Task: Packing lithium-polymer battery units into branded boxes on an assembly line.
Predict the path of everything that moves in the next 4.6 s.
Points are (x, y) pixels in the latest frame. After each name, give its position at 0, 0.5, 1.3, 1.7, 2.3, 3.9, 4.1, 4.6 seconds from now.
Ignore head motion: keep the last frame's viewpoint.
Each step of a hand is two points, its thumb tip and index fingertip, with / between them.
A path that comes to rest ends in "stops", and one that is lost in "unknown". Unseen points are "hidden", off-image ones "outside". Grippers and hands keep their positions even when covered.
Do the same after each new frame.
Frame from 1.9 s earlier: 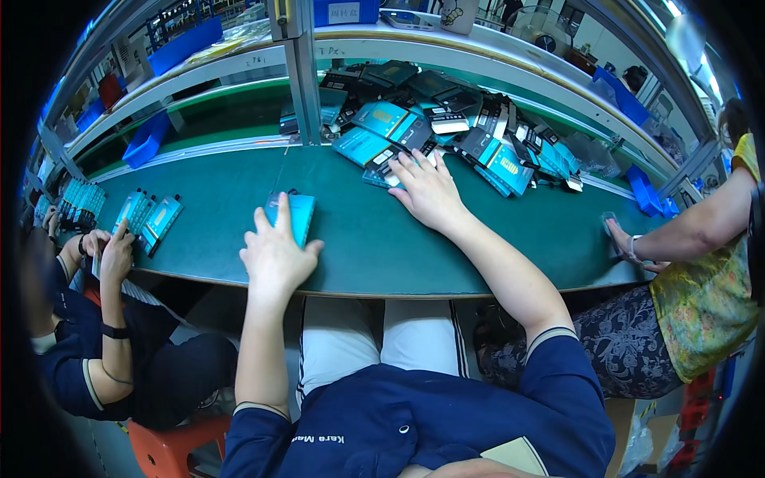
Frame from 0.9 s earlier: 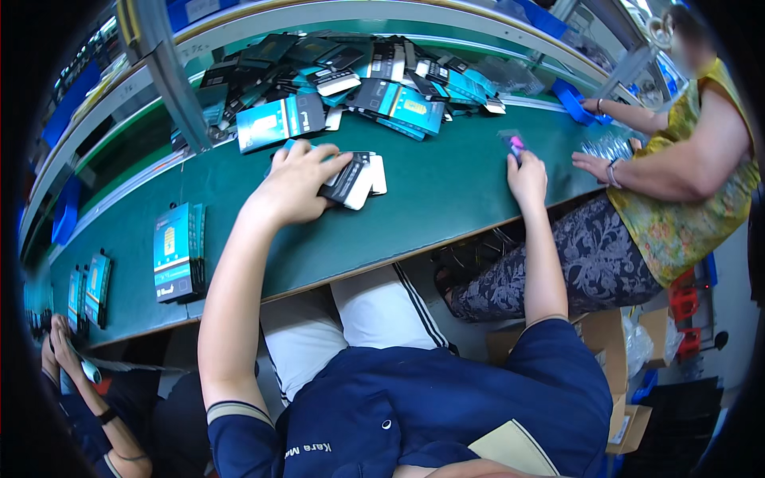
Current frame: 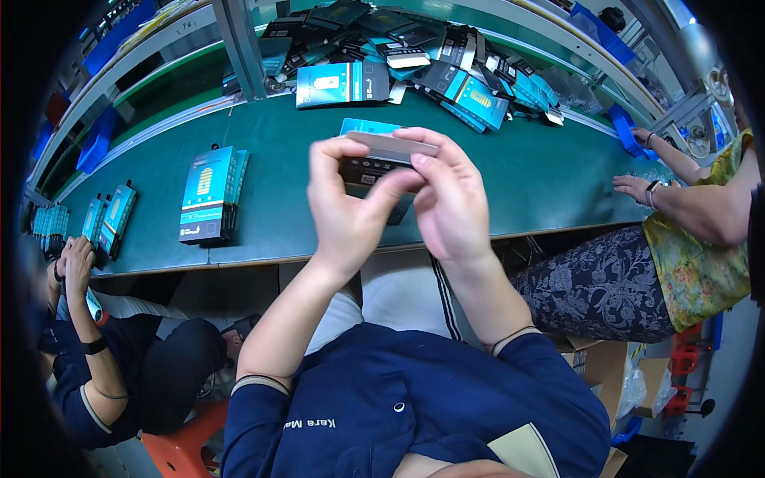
stack of teal battery boxes: (214, 195) (214, 195) (214, 195) (211, 201) (211, 199) (198, 194) stops
teal and black battery box: (385, 167) (378, 175) (197, 192) (201, 188) (202, 185) (186, 181) stops
left hand: (404, 167)/(356, 147) (367, 154)/(343, 148) (207, 224)/(164, 197) (230, 229)/(192, 198) (229, 225)/(191, 195) (174, 221)/(168, 191) (172, 224)/(164, 190) (214, 219)/(174, 192)
right hand: (418, 160)/(395, 143) (391, 169)/(416, 150) (371, 206)/(380, 202) (367, 211)/(378, 208) (364, 214)/(374, 211) (355, 218)/(368, 212) stops

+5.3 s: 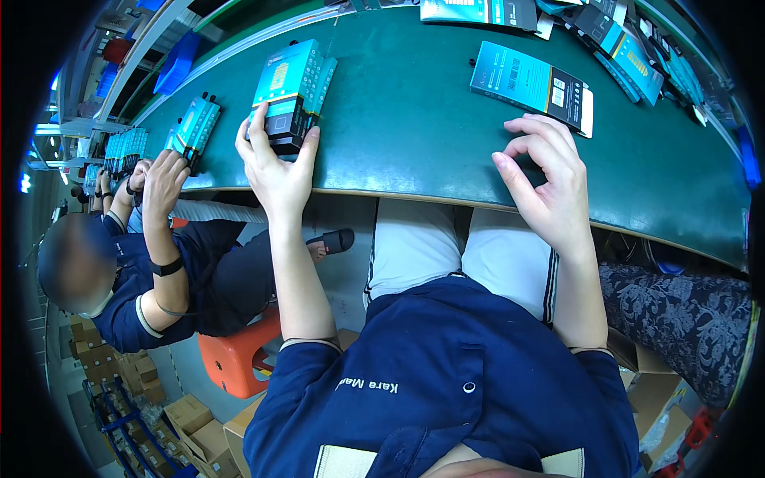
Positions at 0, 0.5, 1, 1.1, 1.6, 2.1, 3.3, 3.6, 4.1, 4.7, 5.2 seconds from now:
stack of teal battery boxes: (296, 99) (255, 98) (254, 100) (254, 101) (254, 102) (252, 100) (262, 90) stops
left hand: (314, 132)/(266, 104) (271, 116)/(224, 111) (269, 119)/(220, 119) (267, 119)/(219, 119) (266, 120)/(221, 118) (265, 121)/(221, 118) (272, 115)/(227, 112) (272, 110)/(229, 107) (271, 113)/(229, 109) (271, 115)/(236, 113) (263, 115)/(231, 116)
right hand: (502, 159)/(516, 158) (491, 165)/(508, 163) (499, 156)/(510, 153) (499, 155)/(510, 152) (494, 158)/(504, 155) (494, 161)/(502, 156) (556, 147)/(559, 125) (588, 120)/(580, 112) (579, 120)/(572, 124) (555, 132)/(564, 116) (594, 122)/(578, 116)

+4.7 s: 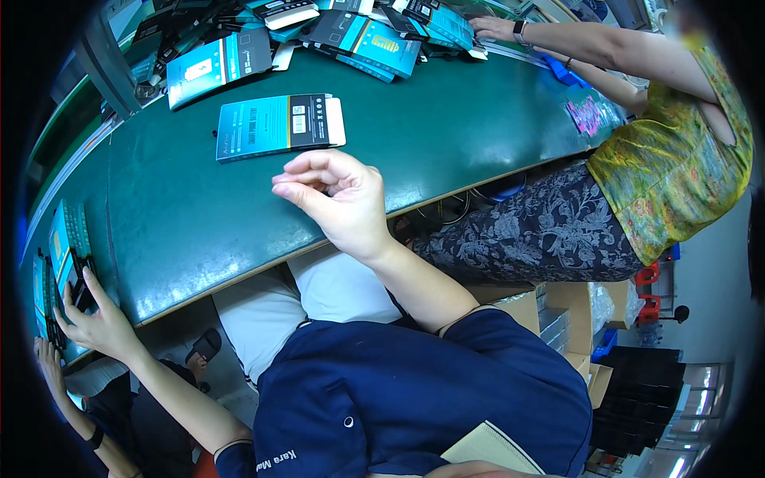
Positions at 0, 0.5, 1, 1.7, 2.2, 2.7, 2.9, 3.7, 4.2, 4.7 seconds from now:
teal and black battery box: (280, 125) (280, 125) (280, 125) (280, 125) (280, 125) (280, 125) (280, 125) (280, 125) (280, 125) (281, 204)
left hand: (87, 272)/(65, 282) (82, 276)/(64, 286) (83, 276)/(64, 287) (83, 280)/(65, 290) (85, 285)/(67, 296) (85, 300)/(68, 310) (85, 303)/(68, 309) (81, 328)/(76, 331) (154, 255)/(141, 241) (290, 251)/(274, 195)
right hand: (283, 187)/(287, 165) (314, 157)/(301, 157) (291, 180)/(291, 156) (310, 166)/(314, 142) (301, 212)/(289, 203) (302, 239)/(287, 229) (307, 238)/(291, 229) (291, 271)/(284, 264) (278, 209)/(283, 172) (504, 101)/(509, 99)

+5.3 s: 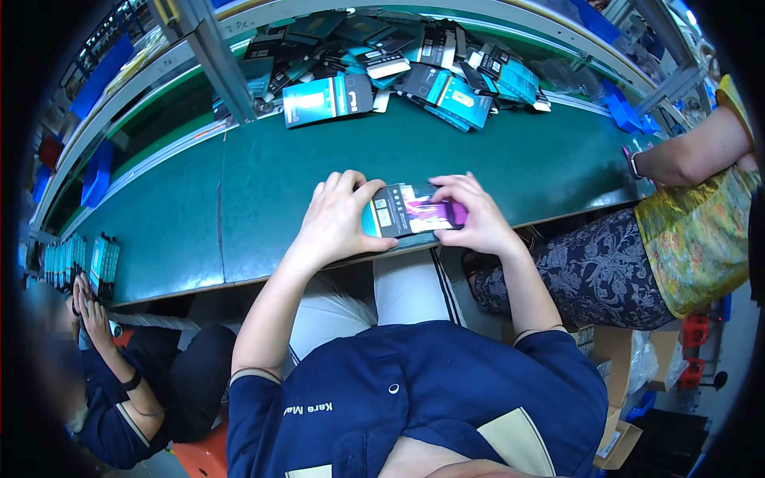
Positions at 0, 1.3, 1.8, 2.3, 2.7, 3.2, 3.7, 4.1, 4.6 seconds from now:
teal and black battery box: (385, 212) (302, 209) (245, 208) (245, 208) (245, 208) (245, 208) (245, 208) (245, 208) hidden
teal and black battery box: (327, 99) (327, 99) (361, 196) (370, 201) (358, 205) (369, 165) (351, 187) (271, 209) (232, 203)
pink battery in clear tray: hidden (581, 150) (581, 150) (497, 161) (410, 186) hidden hidden hidden hidden
left hand: (385, 242)/(377, 183) (293, 195)/(258, 167) (371, 243)/(366, 180) (376, 226)/(364, 171) (370, 230)/(361, 178) (396, 207)/(356, 149) (339, 161)/(324, 159) (268, 203)/(240, 172) (271, 204)/(239, 165)
right hand: (444, 228)/(441, 198) (344, 252)/(352, 241) (407, 208)/(402, 190) (495, 183)/(509, 175) (438, 217)/(437, 195) (417, 174)/(403, 138) (384, 157)/(391, 148) (340, 234)/(353, 208) (383, 120)/(361, 89)

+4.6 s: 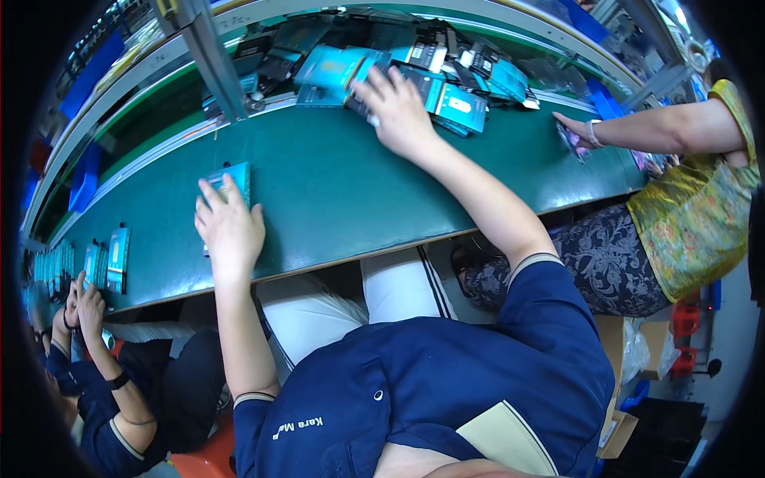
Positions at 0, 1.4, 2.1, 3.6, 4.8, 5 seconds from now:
teal and black battery box: (347, 96) (373, 162) (352, 182) (203, 201) stops
teal and black battery box: (341, 68) (339, 129) (339, 129) (347, 176) (348, 180) (343, 177)
left hand: (265, 204)/(232, 163) (397, 201)/(348, 138) (324, 170)/(307, 153) (347, 220)/(334, 175) (352, 217)/(339, 177) (354, 208)/(340, 174)
right hand: (377, 118)/(356, 86) (416, 175)/(395, 150) (359, 191)/(381, 170) (369, 173)/(373, 152) (352, 181)/(358, 170) (352, 180)/(356, 170)

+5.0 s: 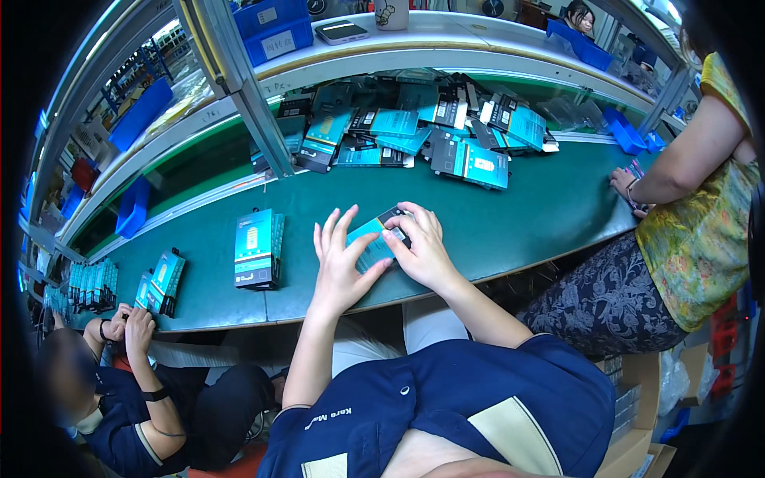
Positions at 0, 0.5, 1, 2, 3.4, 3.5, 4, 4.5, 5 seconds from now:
teal and black battery box: (375, 239) (373, 243) (376, 242) (389, 246) (397, 241) (397, 241) (263, 241) stops
teal and black battery box: (470, 160) (470, 160) (470, 160) (470, 160) (470, 160) (470, 160) (462, 158) (423, 271) (388, 254)
pink battery in clear tray: hidden hidden hidden hidden hidden hidden (572, 189) (572, 189) (500, 240)
left hand: (387, 262)/(375, 233) outside/(419, 455) outside/(453, 474) outside (379, 212)/(365, 210) (378, 212)/(368, 212) (261, 243)/(240, 231) (435, 294)/(441, 246) (430, 299)/(426, 262)
right hand: (386, 237)/(390, 227) (385, 237)/(389, 229) (386, 233)/(389, 227) (586, 191)/(593, 192) (411, 210)/(418, 206) (400, 224)/(417, 214) (455, 202)/(457, 156) (508, 211)/(508, 194) (498, 250)/(511, 230)

